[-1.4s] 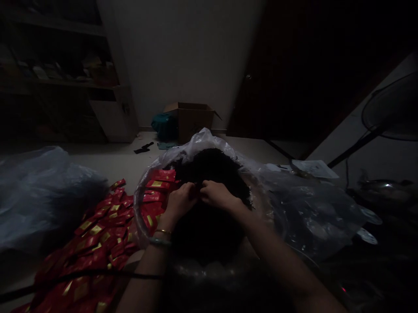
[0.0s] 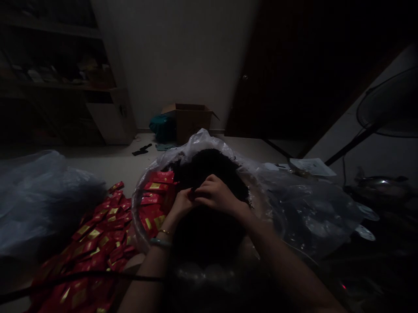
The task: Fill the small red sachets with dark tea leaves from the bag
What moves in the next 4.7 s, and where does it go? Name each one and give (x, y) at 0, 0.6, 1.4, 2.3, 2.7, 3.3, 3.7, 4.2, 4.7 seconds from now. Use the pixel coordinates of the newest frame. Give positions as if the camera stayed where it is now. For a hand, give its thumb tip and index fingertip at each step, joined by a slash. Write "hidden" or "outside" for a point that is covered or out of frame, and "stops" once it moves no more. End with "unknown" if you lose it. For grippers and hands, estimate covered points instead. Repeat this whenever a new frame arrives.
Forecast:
small red sachet: (194, 196) (196, 196) (196, 198) (198, 196) (198, 195) (195, 195) (196, 199) (197, 200) (203, 198)
left hand: (203, 202)/(200, 196) (202, 196)/(203, 191) (194, 186)/(195, 184) (207, 205)/(204, 199) (207, 202)/(202, 197) (207, 198)/(203, 190) (196, 185)/(196, 186) (198, 187)/(196, 188) (202, 196)/(203, 186)
right hand: (196, 200)/(195, 196) (197, 192)/(196, 195) (198, 186)/(201, 187) (202, 194)/(199, 196) (203, 185)/(198, 185) (200, 194)/(197, 190) (200, 189)/(199, 184) (201, 189)/(202, 187) (206, 197)/(203, 191)

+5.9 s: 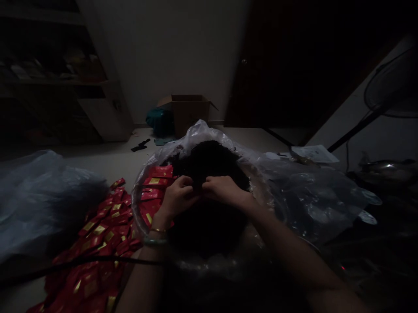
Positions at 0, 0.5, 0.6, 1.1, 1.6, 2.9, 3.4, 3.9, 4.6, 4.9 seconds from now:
small red sachet: (197, 192) (197, 189) (201, 191) (202, 193) (202, 192) (200, 193) (200, 191) (204, 198) stops
black corded handheld heat sealer: (244, 206) (244, 206) (244, 206) (244, 206) (244, 206) (246, 202) (239, 192) (219, 191) stops
left hand: (198, 194)/(194, 195) (199, 191)/(196, 177) (199, 189)/(197, 181) (198, 182)/(194, 184) (198, 182)/(195, 184) (211, 191)/(207, 189) (212, 192)/(207, 190) (216, 200)/(213, 195) stops
right hand: (204, 192)/(204, 191) (204, 188)/(200, 189) (204, 186)/(201, 180) (205, 181)/(208, 182) (206, 182)/(209, 182) (225, 196)/(225, 186) (229, 185)/(231, 193) (205, 188)/(202, 185) (209, 188)/(206, 186) (211, 188)/(207, 186)

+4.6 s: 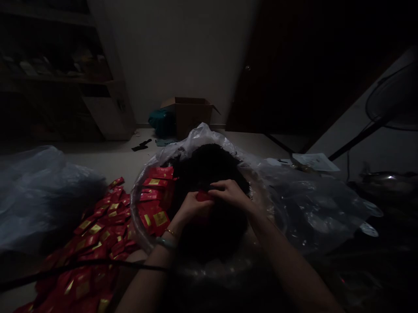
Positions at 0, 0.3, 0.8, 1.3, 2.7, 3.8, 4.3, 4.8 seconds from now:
small red sachet: (203, 202) (203, 201) (204, 203) (206, 204) (175, 171) hidden hidden hidden
black corded handheld heat sealer: (221, 194) (220, 192) (221, 192) (220, 193) (247, 215) stops
left hand: (214, 203)/(210, 200) (215, 202)/(211, 199) (207, 191)/(206, 191) (208, 193)/(208, 193) (191, 193)/(191, 187) (202, 194)/(205, 189) (200, 195)/(205, 190) (189, 178)/(194, 179)
right hand: (209, 192)/(206, 190) (211, 192)/(207, 189) (213, 192)/(209, 190) (211, 192)/(207, 189) (197, 163)/(197, 151) (211, 189)/(210, 175) (208, 189)/(212, 191) (204, 195)/(202, 188)

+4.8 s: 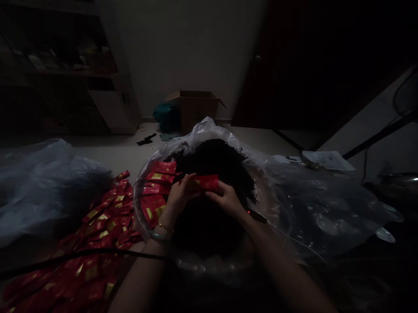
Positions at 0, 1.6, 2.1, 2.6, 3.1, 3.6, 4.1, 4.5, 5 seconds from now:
small red sachet: (204, 183) (206, 192) (198, 188) (183, 177) (182, 178) (184, 176) (186, 178) (189, 179) (190, 180)
left hand: (190, 174)/(196, 175) (205, 199)/(207, 187) (200, 194)/(201, 182) (190, 181)/(182, 168) (188, 181)/(182, 169) (189, 181)/(182, 168) (192, 183)/(185, 170) (194, 185)/(189, 172) (196, 185)/(190, 171)
right hand: (205, 192)/(204, 185) (212, 182)/(200, 191) (218, 176)/(205, 186) (196, 253)/(177, 233) (194, 199)/(194, 184) (199, 196)/(193, 185) (203, 199)/(199, 182) (211, 176)/(205, 168) (197, 173)/(190, 159)

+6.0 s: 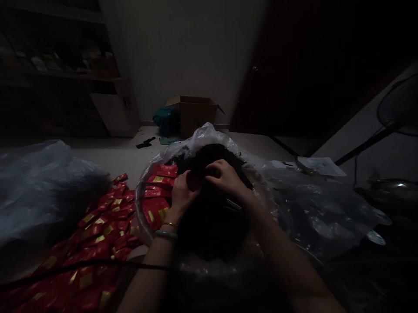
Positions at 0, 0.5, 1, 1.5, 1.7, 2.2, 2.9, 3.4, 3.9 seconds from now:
small red sachet: (193, 182) (200, 188) (201, 191) (201, 197) (201, 197) (202, 189) (194, 183) stops
left hand: (198, 186)/(191, 171) (204, 191)/(201, 184) (205, 194)/(199, 190) (203, 200)/(201, 190) (201, 200)/(202, 189) (205, 199)/(201, 181) (199, 189)/(194, 177) stops
right hand: (206, 176)/(204, 171) (207, 183)/(204, 186) (205, 189)/(204, 185) (203, 196)/(202, 195) (201, 197)/(200, 194) (207, 184)/(206, 185) (214, 205)/(205, 185) (208, 193)/(202, 187) (202, 179)/(197, 167)

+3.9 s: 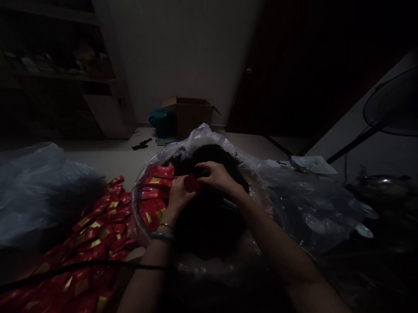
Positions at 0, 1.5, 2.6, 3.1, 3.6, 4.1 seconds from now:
small red sachet: (191, 184) (199, 196) (198, 194) (202, 200) stops
black corded handheld heat sealer: (238, 208) hidden (239, 199) (218, 191) stops
left hand: (197, 189)/(191, 177) (200, 182)/(200, 186) (209, 195)/(204, 191) (212, 203)/(211, 195) (211, 204)/(209, 201) (212, 205)/(209, 202)
right hand: (199, 179)/(194, 167) (203, 184)/(202, 171) (226, 201)/(225, 190) (204, 194)/(202, 188) (209, 195)/(207, 189) (208, 191)/(206, 188)

